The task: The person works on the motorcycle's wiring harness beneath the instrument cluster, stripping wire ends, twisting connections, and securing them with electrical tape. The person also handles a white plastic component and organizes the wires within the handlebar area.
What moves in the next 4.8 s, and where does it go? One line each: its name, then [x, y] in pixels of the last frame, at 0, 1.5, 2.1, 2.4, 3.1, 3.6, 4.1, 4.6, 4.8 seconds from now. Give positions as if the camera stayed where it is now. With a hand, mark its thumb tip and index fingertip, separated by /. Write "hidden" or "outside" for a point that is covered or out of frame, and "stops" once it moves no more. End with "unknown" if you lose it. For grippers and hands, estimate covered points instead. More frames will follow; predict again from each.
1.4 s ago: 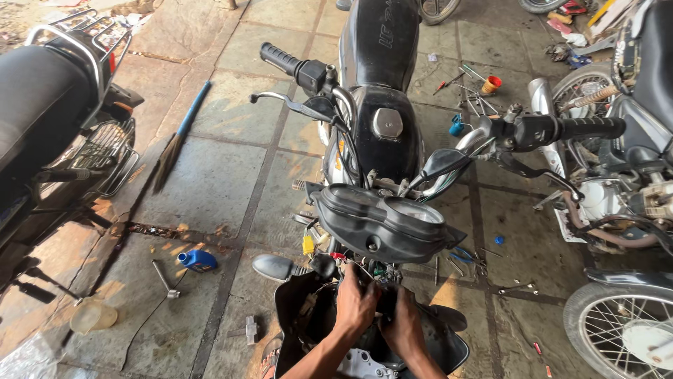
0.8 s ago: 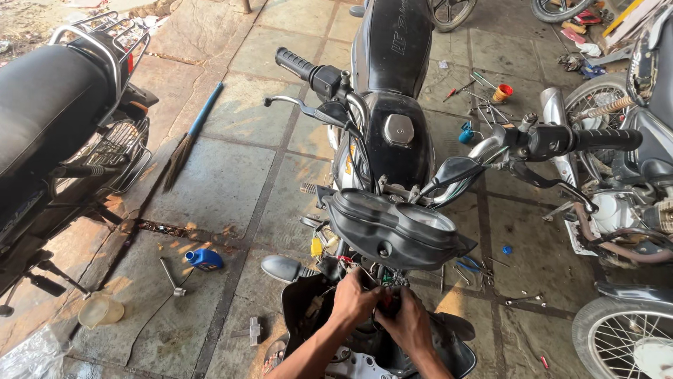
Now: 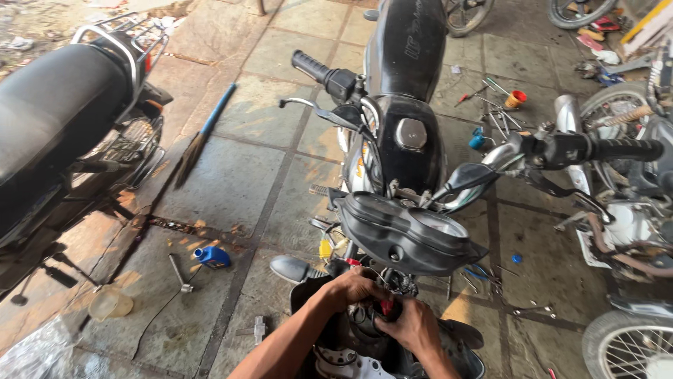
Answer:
wiring harness with black rubber sleeve: [381, 305] [384, 301] [381, 296] [392, 303] [406, 319] [379, 307] [379, 311] [378, 315] [374, 314]
yellow wire connector: [325, 248] [325, 248] [325, 248] [325, 248] [325, 248] [325, 248] [325, 248] [335, 262] [339, 268]
black headlight cowl: [373, 350] [373, 350] [374, 354] [382, 358] [390, 362] [380, 359] [390, 360] [387, 359] [385, 357]
left hand: [389, 296]/[383, 295] [396, 299]/[382, 292] [376, 280]/[374, 276] [390, 294]/[376, 283] [409, 334]/[389, 326] [358, 286]/[370, 276] [349, 277]/[343, 257] [349, 265]/[345, 250] [352, 265]/[346, 255]
right hand: [377, 319]/[394, 297] [406, 316]/[404, 290] [395, 324]/[407, 306] [412, 330]/[418, 312] [432, 327]/[438, 315] [394, 353]/[402, 331] [382, 318]/[384, 314] [387, 328]/[389, 335] [385, 326]/[389, 326]

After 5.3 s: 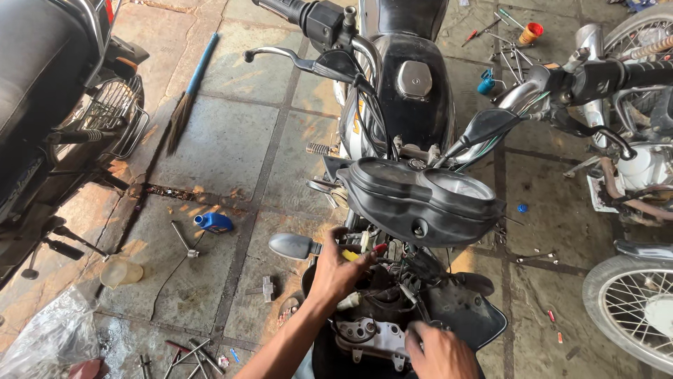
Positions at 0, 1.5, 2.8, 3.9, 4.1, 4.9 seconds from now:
wiring harness with black rubber sleeve: [391, 295] [401, 290] [384, 266] [373, 260] [374, 251] [381, 265]
yellow wire connector: [350, 255] [376, 270] [368, 247] [362, 251] [361, 246] [362, 245]
black headlight cowl: [394, 328] [396, 312] stops
left hand: [373, 257]/[345, 231] [358, 260]/[398, 258] [367, 231]/[377, 227] [355, 233]/[365, 222] [359, 234]/[371, 220] [359, 238]/[360, 228]
right hand: [410, 336]/[412, 326] [417, 317]/[416, 285] [377, 275]/[395, 252] [361, 270]/[394, 240] [362, 264]/[392, 228] [376, 290]/[397, 250]

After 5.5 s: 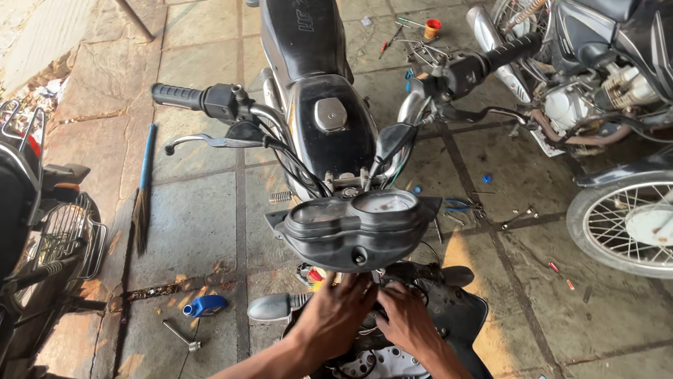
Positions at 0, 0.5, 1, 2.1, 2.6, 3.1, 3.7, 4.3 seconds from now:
wiring harness with black rubber sleeve: [376, 297] [370, 295] [365, 297] [372, 300] [362, 299] [366, 306] [361, 306] [348, 307]
yellow wire connector: [319, 284] hidden hidden [350, 289] [341, 293] [341, 292] [332, 293] hidden
left hand: [350, 319]/[368, 282] [327, 284]/[342, 269] [344, 309]/[362, 264] [349, 274]/[354, 259] [337, 279]/[340, 268] [337, 277]/[343, 261] [329, 279]/[343, 264] [328, 317]/[327, 306]
right hand: [378, 318]/[379, 298] [387, 302]/[387, 282] [361, 314]/[371, 286] [364, 306]/[381, 282] [356, 316]/[365, 279] [371, 313]/[380, 287] [364, 326]/[367, 285] [352, 321]/[351, 288]

